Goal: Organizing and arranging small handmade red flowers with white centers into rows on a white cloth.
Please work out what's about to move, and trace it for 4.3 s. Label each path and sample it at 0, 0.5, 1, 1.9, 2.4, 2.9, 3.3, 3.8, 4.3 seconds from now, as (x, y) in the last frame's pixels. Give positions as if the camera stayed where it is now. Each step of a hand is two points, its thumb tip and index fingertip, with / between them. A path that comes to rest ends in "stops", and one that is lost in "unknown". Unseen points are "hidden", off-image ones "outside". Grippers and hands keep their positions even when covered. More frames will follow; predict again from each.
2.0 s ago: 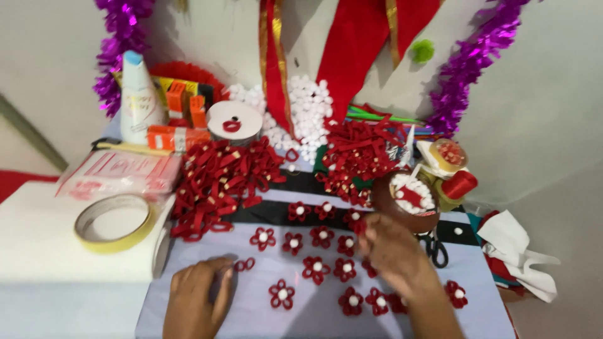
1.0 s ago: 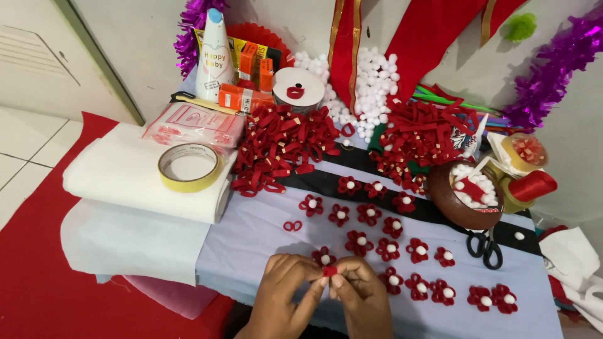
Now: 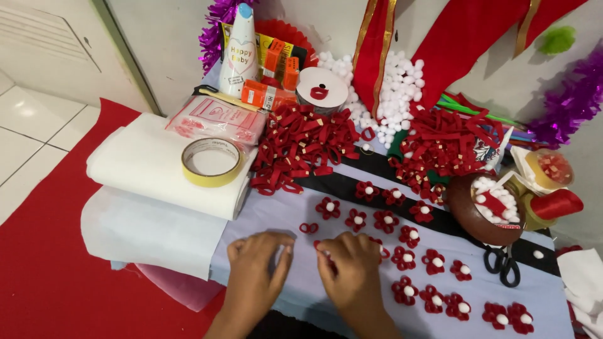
small red fabric loop: (318, 245) (306, 257) (315, 246) (316, 236) stops
left hand: (290, 250)/(295, 245) (290, 236)/(296, 229) (290, 240)/(296, 235) (305, 240)/(307, 223) (308, 241)/(309, 221) (289, 226)/(299, 210) (286, 220)/(291, 206) (287, 219)/(294, 209) (289, 221)/(295, 209)
right hand: (320, 255)/(319, 252) (324, 255)/(311, 253) (319, 250)/(319, 249) (317, 239)/(321, 240) (363, 254)/(364, 251) (474, 194)/(458, 191) (430, 165)/(420, 161) (423, 185)/(413, 168) (424, 179)/(420, 170)

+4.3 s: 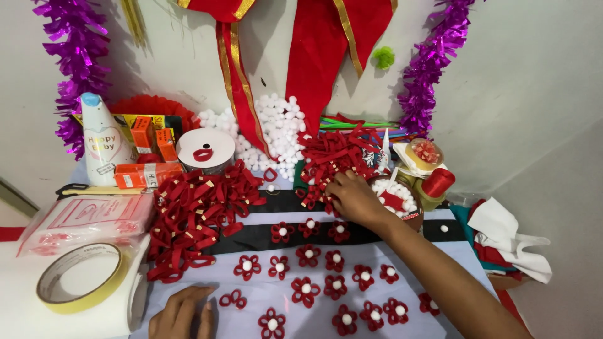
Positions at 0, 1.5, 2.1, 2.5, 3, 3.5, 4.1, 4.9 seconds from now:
small red fabric loop: hidden (352, 180) (355, 174) (356, 189) (374, 300) (308, 311) (283, 311) (210, 318)
left hand: (207, 304)/(211, 287) (207, 299)/(207, 285) (208, 297)/(214, 287) (208, 298)/(213, 287) (201, 308)/(208, 290) (222, 313)/(230, 299) (275, 324)/(273, 317) (214, 322)/(208, 317)
right hand: (335, 201)/(329, 194) (354, 182)/(359, 179) (353, 176)/(365, 174) (357, 185)/(357, 186) (371, 306)/(368, 292) (317, 318)/(312, 316) (289, 317)/(287, 310) (293, 329)/(293, 333)

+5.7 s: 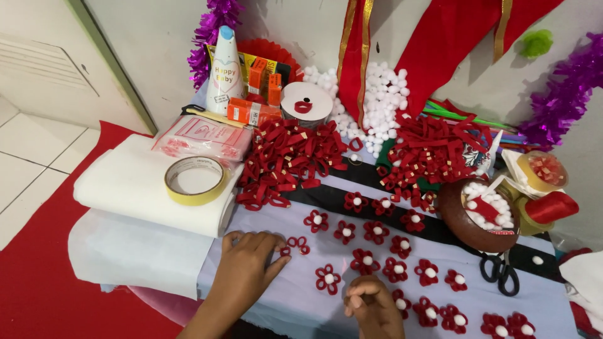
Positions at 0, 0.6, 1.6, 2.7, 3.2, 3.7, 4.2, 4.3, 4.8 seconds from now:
left hand: (287, 258)/(281, 248) (293, 260)/(281, 249) (295, 256)/(289, 234) (286, 245)/(271, 222) (284, 246)/(272, 224) (285, 244)/(275, 224) stops
right hand: (352, 293)/(350, 296) (356, 295)/(353, 298) (358, 296)/(352, 299) (410, 191)/(397, 200) (399, 200)/(395, 192) (409, 185)/(404, 186) (394, 179)/(387, 168) (396, 179)/(393, 171) (428, 176)/(422, 171)

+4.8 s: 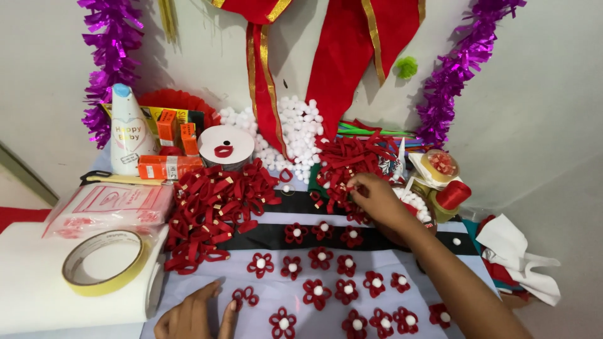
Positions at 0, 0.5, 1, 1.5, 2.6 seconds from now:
small red fabric loop: (353, 189) (295, 301) (240, 319) (246, 313) (248, 315)
left hand: (233, 300)/(218, 281) (223, 312)/(223, 290) (219, 321)/(224, 308) (233, 321)/(225, 313) (250, 322)/(229, 303)
right hand: (354, 193)/(348, 190) (304, 303)/(299, 299) (244, 324)/(244, 323) (246, 321)/(248, 320) (260, 312)/(259, 299)

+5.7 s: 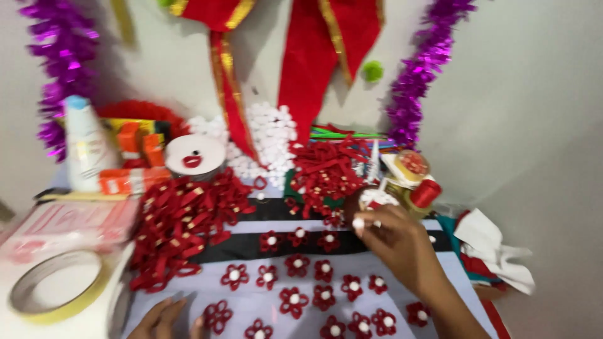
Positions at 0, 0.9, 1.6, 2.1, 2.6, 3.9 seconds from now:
small white pom-pom: (358, 223) (218, 319) (227, 311) (224, 312) (221, 319) (210, 321)
left hand: (198, 315)/(181, 300) outside/(177, 311) (187, 330)/(179, 311) outside/(195, 316) outside/(200, 316) outside/(178, 305)
right hand: (357, 230)/(355, 220) (221, 315)/(210, 313) (229, 316)/(222, 306) (224, 316)/(221, 310) (221, 321)/(219, 315) outside

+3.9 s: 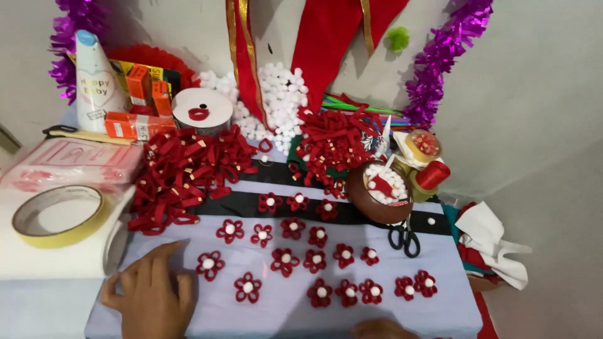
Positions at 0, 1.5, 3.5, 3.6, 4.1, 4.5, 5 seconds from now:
right hand: outside/(361, 330) (342, 194)/(326, 194) (346, 190)/(342, 192) (335, 176)/(330, 168) (325, 189)/(315, 195) (312, 175)/(304, 169) (346, 166)/(337, 162)

